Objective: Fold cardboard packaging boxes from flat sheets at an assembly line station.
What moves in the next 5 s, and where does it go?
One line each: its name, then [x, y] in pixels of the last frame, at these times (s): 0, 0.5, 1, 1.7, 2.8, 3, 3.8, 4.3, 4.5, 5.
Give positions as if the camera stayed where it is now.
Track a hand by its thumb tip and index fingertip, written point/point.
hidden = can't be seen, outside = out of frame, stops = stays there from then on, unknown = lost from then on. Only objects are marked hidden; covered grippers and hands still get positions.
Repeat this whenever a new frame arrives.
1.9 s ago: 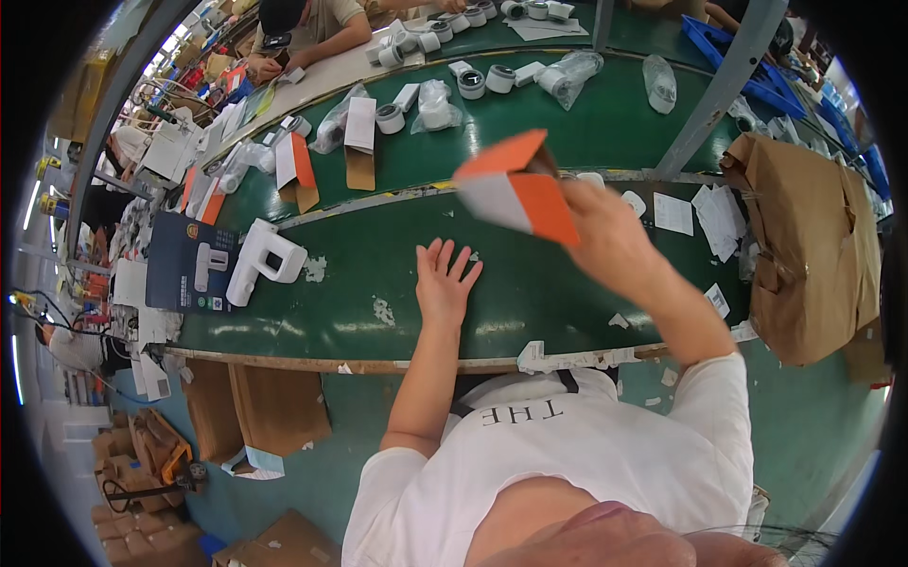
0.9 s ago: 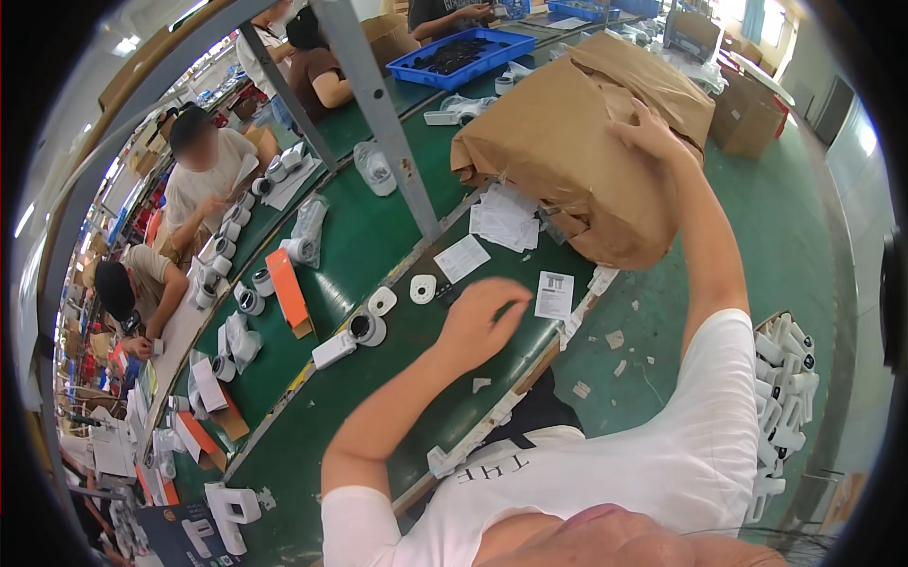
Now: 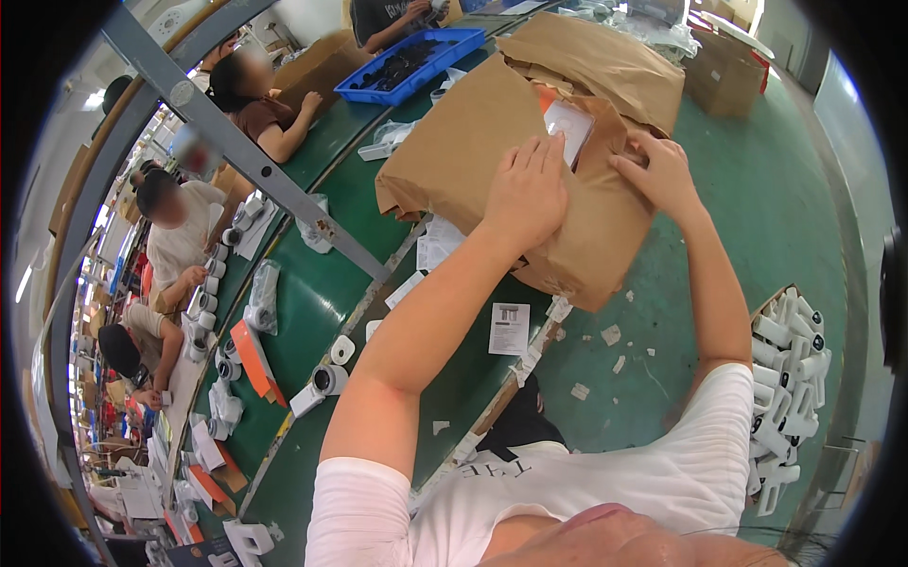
brown paper package wrapping: [518, 184] [499, 181] [505, 179] [475, 219] stops
bundle of flat orange boxes: hidden [618, 185] [618, 185] [623, 229] [295, 506] [283, 509] [281, 473] [279, 479] [287, 463] [297, 528]
bundle of flat orange boxes: hidden hidden hidden hidden [585, 209] [585, 208] [619, 173] [663, 194] [577, 274] [331, 458]
left hand: [558, 180]/[557, 136] [549, 180]/[559, 169] [534, 193]/[536, 191] [466, 285]/[464, 281] [292, 527]/[270, 468] [276, 535]/[255, 475] [298, 489]/[300, 474] [263, 441]/[231, 423] [274, 409]/[261, 404] [310, 494]/[282, 463]
right hand: [618, 160]/[631, 138] [625, 322]/[630, 321] [691, 253]/[685, 244] [653, 228]/[656, 210] [634, 197]/[629, 201] [625, 194]/[617, 199] [639, 174]/[623, 179] [634, 189]/[615, 161] [522, 206]/[502, 189] [326, 412]/[321, 395]

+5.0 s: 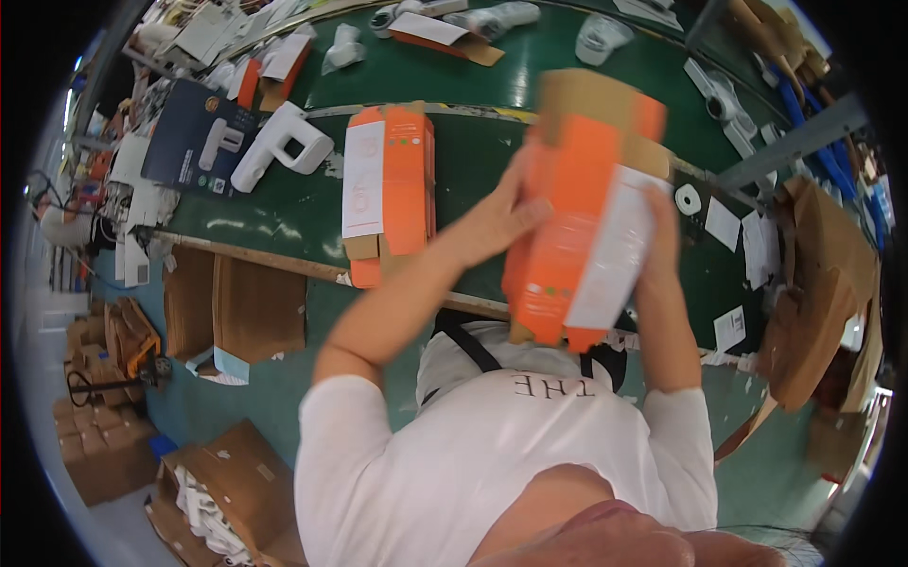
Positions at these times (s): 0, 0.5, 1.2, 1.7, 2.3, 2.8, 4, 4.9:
bundle of flat orange boxes: [585, 213] [513, 218] [552, 199] [561, 198] [611, 259] [610, 274] [642, 227] [620, 259]
clear plastic band: [585, 255] [518, 194] [551, 197] [559, 192] [634, 245] [630, 270] [625, 220] [624, 260]
right hand: [641, 191]/[633, 170] [588, 209]/[575, 171] [587, 243]/[605, 180] [590, 245]/[607, 199] [666, 286]/[678, 251] [655, 281]/[651, 253] [654, 486]/[661, 481] [640, 367]/[642, 363]

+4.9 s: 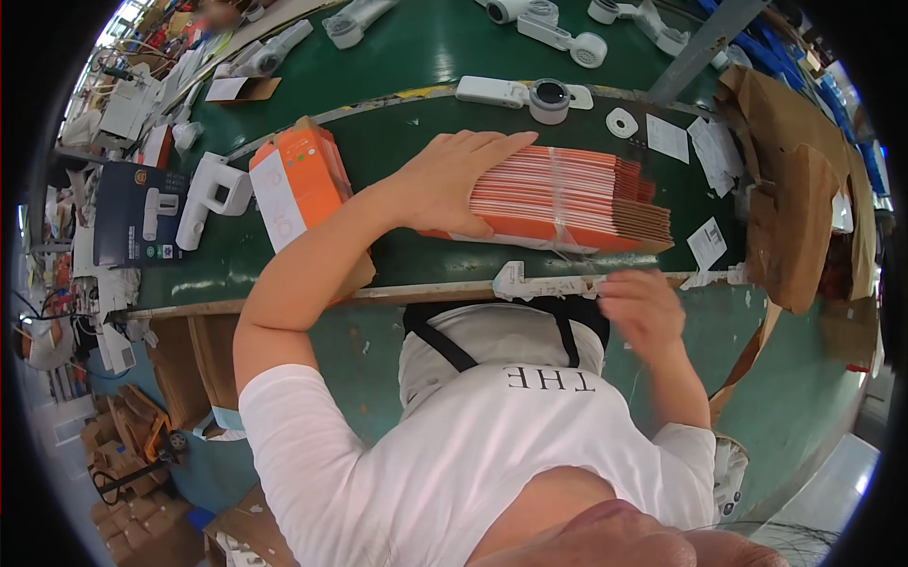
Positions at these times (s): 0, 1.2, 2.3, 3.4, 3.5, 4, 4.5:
bundle of flat orange boxes: [550, 198] [552, 153] [579, 185] [453, 172] [461, 165] [421, 165] [417, 161]
clear plastic band: [558, 198] [546, 155] [625, 181] [665, 191] stops
left hand: [484, 225]/[526, 134] [508, 198]/[504, 104] [508, 234]/[522, 135] [391, 176]/[444, 115] [405, 175]/[417, 99] [366, 140]/[350, 82] [301, 207]/[305, 215]
right hand: [613, 307]/[613, 302] [546, 204]/[545, 202] [658, 222]/[664, 218] [483, 148]/[478, 124] [494, 124]/[482, 118] [459, 161]/[457, 150] [454, 182]/[465, 129]

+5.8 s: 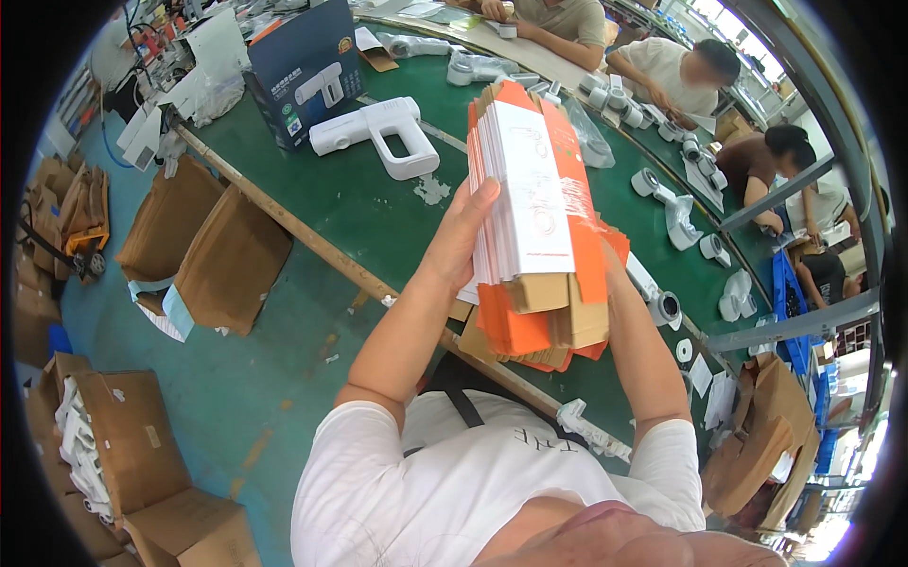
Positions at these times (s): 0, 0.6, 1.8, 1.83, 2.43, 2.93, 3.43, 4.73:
bundle of flat orange boxes: [536, 220] [523, 230] [471, 166] [470, 169] [377, 169] [433, 181] [434, 239] [448, 233]
clear plastic band: [567, 196] [558, 232] [691, 343] [691, 345] hidden hidden hidden hidden
left hand: [487, 181]/[502, 168] [476, 189]/[483, 164] [374, 158]/[405, 127] [365, 163]/[397, 131] [330, 151]/[344, 129] [444, 183]/[414, 99] [479, 257]/[498, 218] [428, 230]/[420, 184]
right hand: [582, 207]/[551, 209] [593, 269]/[601, 211] [792, 479]/[798, 458] [795, 478]/[799, 463] [720, 436]/[714, 431] [595, 500]/[590, 498] [624, 375]/[627, 359] [459, 249]/[458, 234]

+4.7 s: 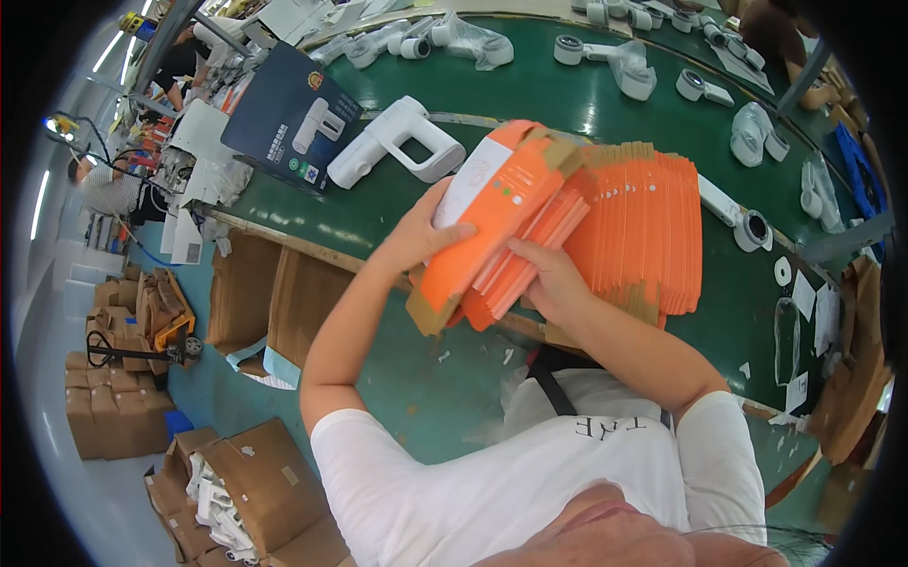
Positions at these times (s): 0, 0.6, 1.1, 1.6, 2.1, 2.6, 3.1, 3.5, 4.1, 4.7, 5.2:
bundle of flat orange boxes: [499, 224] [489, 199] [501, 218] [501, 217] [488, 223] [490, 219] [483, 223] [488, 221] [479, 219] [473, 222] [472, 220]
left hand: [475, 231]/[454, 181] [471, 169]/[511, 166] [455, 203]/[483, 203] [520, 206]/[497, 176] [637, 286]/[633, 228] [515, 239]/[477, 202] [627, 305]/[639, 267] [510, 235]/[466, 207] [535, 239]/[496, 199] [554, 251]/[529, 211] [563, 257]/[540, 212]
right hand: [516, 238]/[512, 219] [500, 269]/[527, 183] [487, 266]/[510, 203] [552, 192]/[564, 174] [604, 175]/[601, 171] [612, 187]/[611, 172] [617, 162]/[622, 165] [603, 182]/[623, 164] stops

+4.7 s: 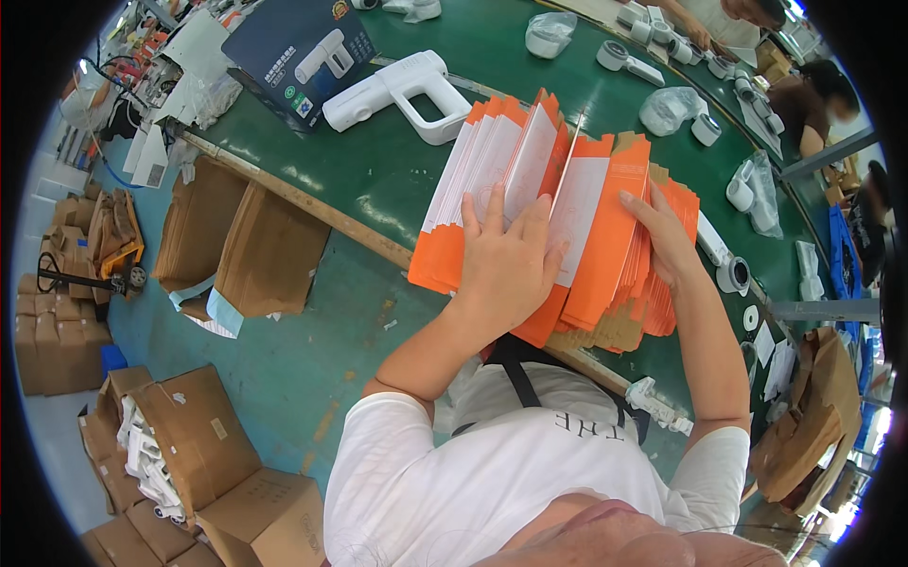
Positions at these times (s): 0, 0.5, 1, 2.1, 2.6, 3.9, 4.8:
bundle of flat orange boxes: [482, 196] [482, 193] [477, 192] [545, 206] [565, 220] stops
small stack of flat orange boxes: [596, 234] [604, 231] [583, 218] [764, 315] [679, 366] [675, 358] [675, 358]
single orange and white box blank: hidden hidden hidden hidden hidden [770, 310] [798, 364]
left hand: [557, 245]/[541, 199] [564, 254]/[552, 203] [613, 312]/[629, 259] [579, 261]/[574, 219] [631, 326]/[633, 307] [762, 335]/[771, 309] [790, 363]/[815, 308]
right hand: [624, 192]/[632, 176] [625, 191]/[632, 176] [640, 186]/[632, 184] [785, 343]/[808, 315] [710, 375]/[730, 331] [781, 363]/[796, 322] [797, 404]/[831, 352]

